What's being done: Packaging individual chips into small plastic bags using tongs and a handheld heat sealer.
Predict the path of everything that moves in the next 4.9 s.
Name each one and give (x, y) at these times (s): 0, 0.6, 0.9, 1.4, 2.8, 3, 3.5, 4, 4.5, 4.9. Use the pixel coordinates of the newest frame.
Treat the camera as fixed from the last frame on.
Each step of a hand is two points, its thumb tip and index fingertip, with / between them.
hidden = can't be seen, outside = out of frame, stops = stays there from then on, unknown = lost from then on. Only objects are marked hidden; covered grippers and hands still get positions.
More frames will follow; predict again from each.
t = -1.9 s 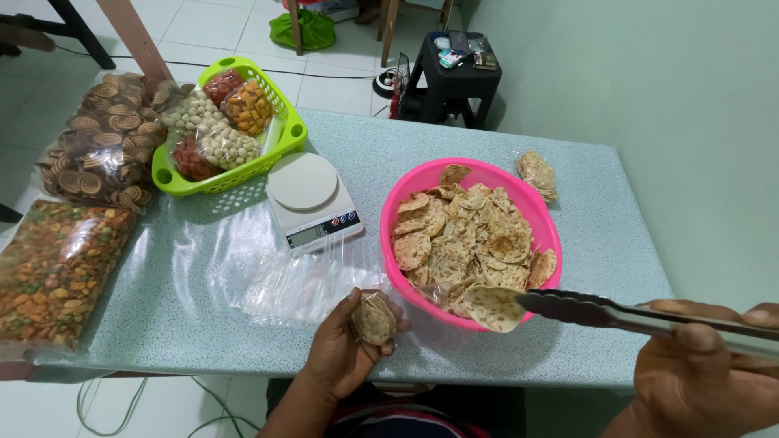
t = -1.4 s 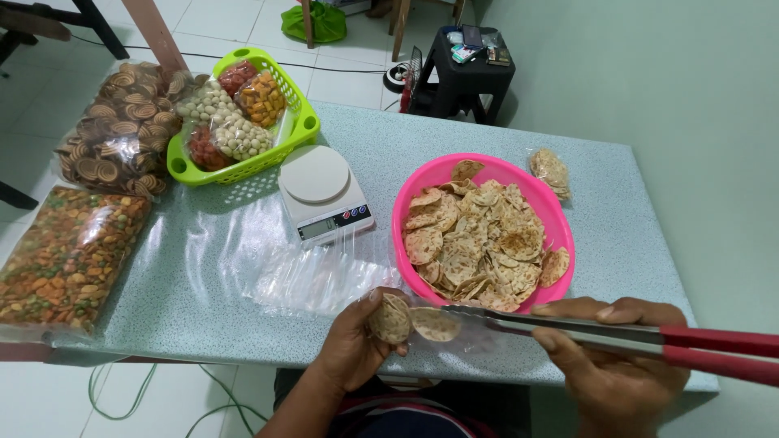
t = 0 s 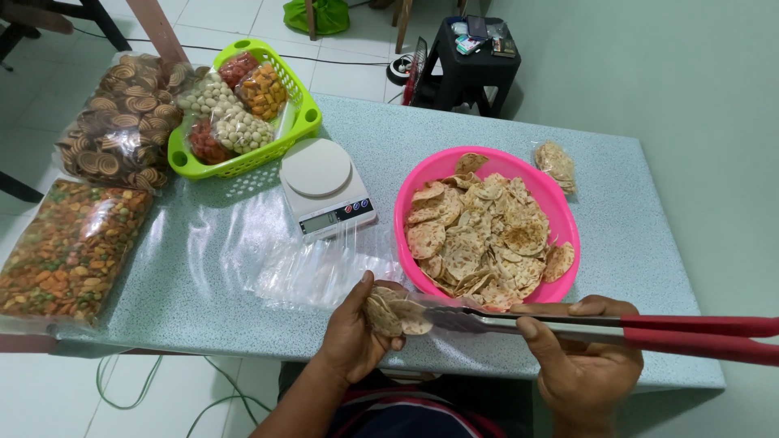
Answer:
red-handled metal tongs: (609, 330) (622, 329) (618, 333) (608, 306) (721, 250) (730, 263) (772, 316) (671, 319) (648, 329) (657, 266)
small clear bag of chips: (399, 314) (399, 314) (401, 312) (412, 316) (398, 302) (399, 304) (402, 298) (409, 303) (406, 300) (396, 298)
browned chip: (525, 237) (525, 237) (525, 237) (525, 237) (525, 237) (527, 241) (538, 267) (443, 299) (410, 301) hidden
left hand: (371, 274)/(406, 295) (372, 273)/(406, 297) (373, 274)/(408, 290) (391, 285)/(415, 303) (368, 272)/(396, 288) (371, 272)/(399, 288) (374, 272)/(400, 284) (381, 276)/(409, 287) (378, 274)/(404, 287) (369, 271)/(398, 282)
right hand: (525, 320)/(578, 312) (537, 320)/(591, 308) (528, 321)/(588, 314) (529, 302)/(575, 291) (648, 226)/(669, 241) (663, 237)/(690, 249) (742, 295)/outside (578, 306)/(639, 302) (549, 318)/(611, 301) (582, 253)/(622, 248)

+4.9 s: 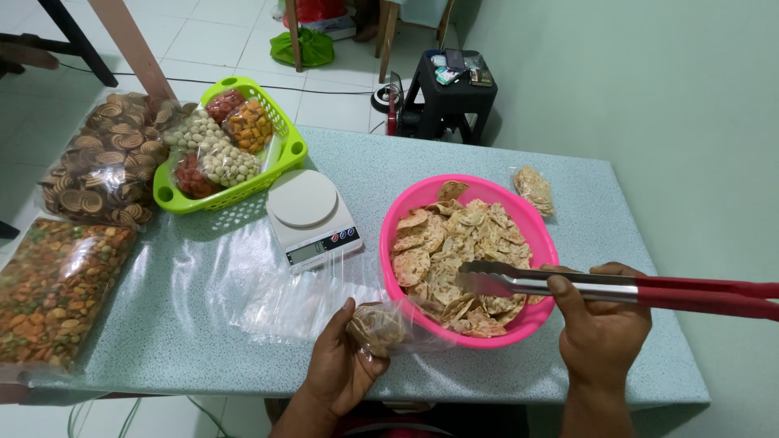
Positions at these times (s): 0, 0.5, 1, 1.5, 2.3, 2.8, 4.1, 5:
red-handled metal tongs: (627, 290) (625, 272) (661, 288) (707, 338) (602, 344) (680, 352) (586, 396) (694, 298)
small clear bag of chips: (382, 328) (383, 328) (385, 328) (387, 329) (392, 333) (389, 332) (436, 379) (375, 324)
speckled round chip: (453, 273) (453, 273) (455, 274) (482, 313) (397, 332) (393, 331) hidden hidden
left hand: (354, 302)/(384, 312) (353, 302)/(380, 313) (355, 302)/(383, 311) (358, 303)/(385, 311) (366, 305)/(393, 315) (360, 302)/(392, 313) (399, 352)/(430, 347) (334, 308)/(375, 305)
right hand: (558, 278)/(594, 272) (562, 260)/(585, 270) (591, 267)/(630, 271) (683, 329)/(727, 321) (513, 335)/(567, 328) (646, 344)/(667, 323) (513, 413)/(510, 393) (625, 294)/(667, 271)

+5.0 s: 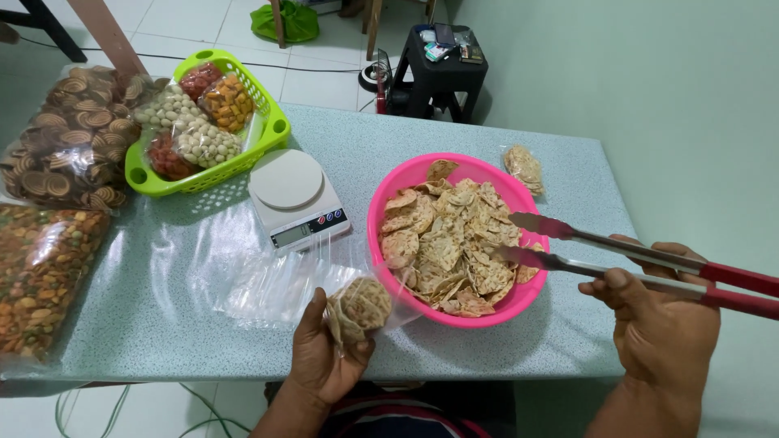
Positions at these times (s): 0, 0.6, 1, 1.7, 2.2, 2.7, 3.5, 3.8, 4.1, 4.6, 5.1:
red-handled metal tongs: (682, 275) (660, 263) (620, 236) (714, 290) (693, 311) (645, 306) (682, 285) (610, 257) (624, 259) (673, 306) (688, 302)
small clear bag of chips: (364, 308) (370, 311) (372, 311) (388, 312) (388, 314) (387, 322) (383, 322) (376, 324) (379, 318) (387, 322) (392, 329)
speckled round chip: hidden hidden (444, 284) (489, 278) (458, 300) (415, 316) (389, 319) hidden hidden hidden hidden
thin pale chip: hidden hidden hidden hidden hidden hidden hidden (435, 265) (439, 261) (452, 310) (476, 299)
left hand: (321, 292)/(363, 288) (333, 293)/(369, 290) (337, 293)/(374, 290) (351, 303)/(373, 296) (351, 307)/(375, 299) (366, 312)/(383, 301) (349, 315)/(373, 299) (331, 309)/(365, 299) (341, 306)/(364, 305) (356, 312)/(371, 308) (364, 316)/(379, 310)
right hand: (614, 273)/(656, 250) (584, 270)/(619, 248) (549, 266)/(576, 237) (706, 277)/(749, 272) (642, 277)/(687, 286) (564, 283)/(619, 284) (645, 271)/(668, 269) (549, 247)/(572, 248) (564, 247)/(593, 250) (628, 289)/(660, 286) (681, 296)/(677, 277)

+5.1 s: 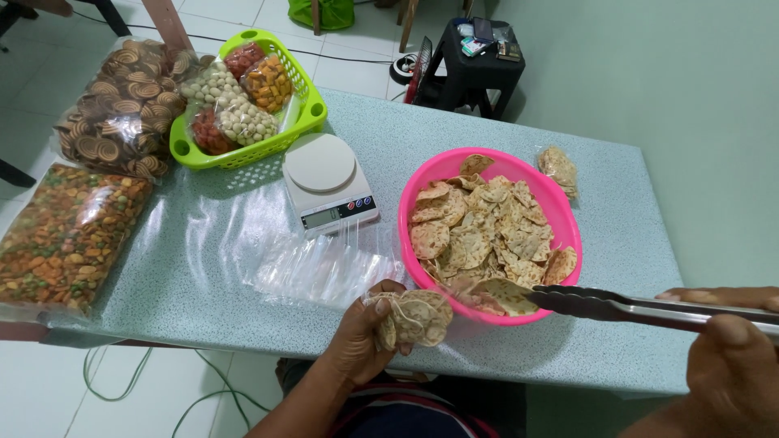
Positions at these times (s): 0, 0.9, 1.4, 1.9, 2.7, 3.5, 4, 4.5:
red-handled metal tongs: (736, 319) (650, 330) (684, 337) (607, 347) (554, 371) (625, 341) (625, 336) (630, 335)
small clear bag of chips: (416, 318) (418, 324) (418, 315) (473, 344) (482, 371) (339, 157) (325, 149) (324, 155)
thin pale chip: (504, 296) (431, 321) (430, 307) hidden hidden hidden hidden hidden
left hand: (390, 302)/(404, 298) (397, 314)/(411, 299) (394, 307)/(405, 294) (437, 371)/(452, 318) (493, 399)/(508, 343) (344, 143)/(350, 140) (320, 185)/(331, 173) (272, 223)/(260, 206)
right hand: (729, 311)/(726, 292) (565, 324)/(615, 311) (623, 339)/(628, 322) (536, 354)/(534, 347) (517, 378)/(510, 360) (635, 319)/(603, 329) (630, 325)/(601, 328) (632, 331)/(602, 330)

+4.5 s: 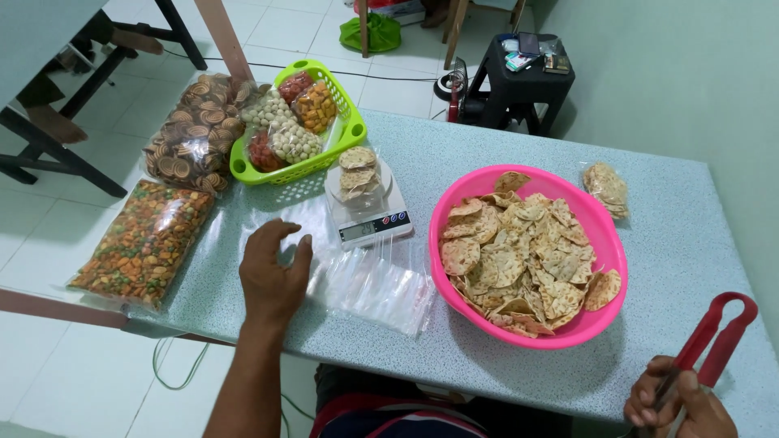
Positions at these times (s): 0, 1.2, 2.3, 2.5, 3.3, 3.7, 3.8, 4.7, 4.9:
red-handled metal tongs: (684, 377) (703, 382) (694, 377) (722, 354) (507, 231) (524, 229) stops
small clear bag of chips: (358, 175) (358, 175) (358, 175) (358, 175) (363, 173) (357, 229) (388, 303) (508, 366) (513, 369)
left hand: (308, 240)/(299, 224) (344, 256)/(313, 208) (333, 253)/(319, 226) (333, 237)/(315, 201) (360, 196)/(362, 187) (350, 205)/(342, 200) (395, 282)/(396, 278) (515, 366)/(514, 360) (526, 369)/(526, 360)
right hand: (686, 372)/(652, 368) (736, 379)/(665, 355) (721, 366)/(665, 345) (722, 329)/(698, 295) (459, 240)/(481, 202) (554, 280)/(575, 228) (630, 389)/(623, 345) (550, 410)/(534, 348) (543, 375)/(550, 371)

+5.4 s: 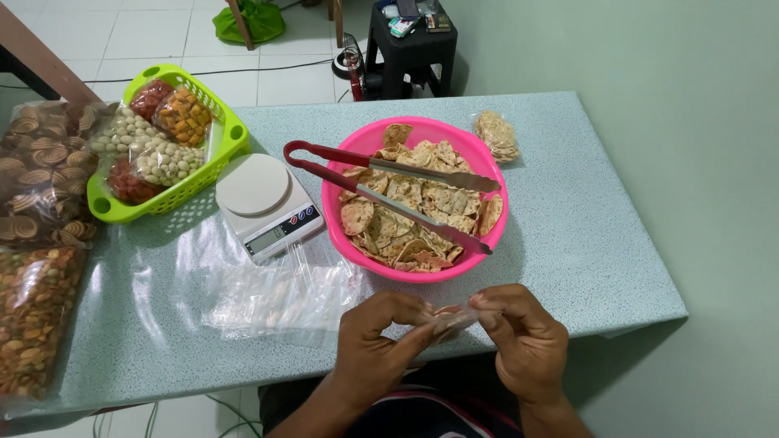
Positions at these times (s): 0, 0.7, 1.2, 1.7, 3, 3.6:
small clear bag of chips: (450, 322) (443, 326) (443, 332) (442, 327) (436, 328) (526, 296)
left hand: (436, 323)/(428, 323) (441, 343)/(449, 311) (429, 328)/(434, 319) (425, 323)/(420, 311) (445, 353)/(431, 309) (430, 337)/(425, 323)
right hand: (484, 312)/(480, 308) (464, 320)/(462, 306) (466, 327)/(465, 316) (473, 318)/(477, 301) (448, 345)/(447, 306) (536, 275)/(524, 282)

